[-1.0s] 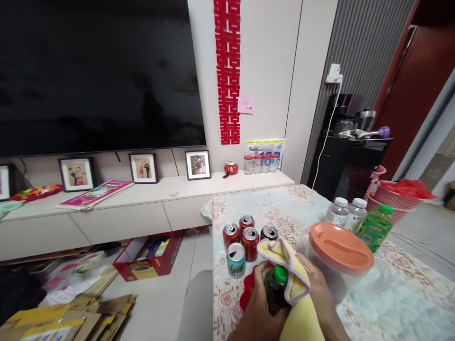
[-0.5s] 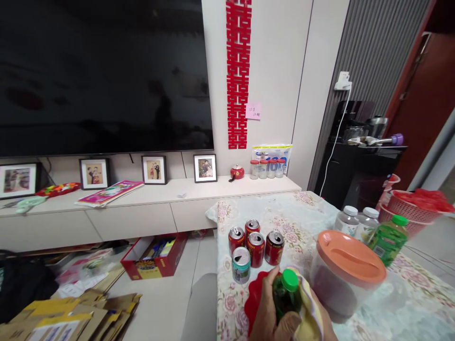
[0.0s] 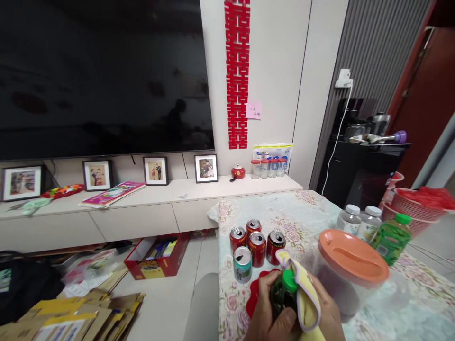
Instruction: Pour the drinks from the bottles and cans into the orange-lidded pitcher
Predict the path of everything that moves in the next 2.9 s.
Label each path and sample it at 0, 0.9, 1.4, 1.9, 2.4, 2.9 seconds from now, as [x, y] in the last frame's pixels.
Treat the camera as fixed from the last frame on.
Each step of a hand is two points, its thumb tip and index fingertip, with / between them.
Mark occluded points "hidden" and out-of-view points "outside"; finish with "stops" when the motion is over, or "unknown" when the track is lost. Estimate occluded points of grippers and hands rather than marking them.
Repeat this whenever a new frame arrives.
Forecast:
dark green bottle with green cap: [284, 296] [285, 298] [285, 300] [276, 298] [282, 297] [271, 287]
yellow cloth with purple trim: [306, 298] [305, 305] [305, 309] [295, 304] [302, 309] [286, 290]
left hand: [294, 308]/[284, 276] [295, 312]/[287, 283] [284, 302]/[278, 270] [290, 303]/[280, 273] [288, 316]/[278, 271] [284, 301]/[272, 267]

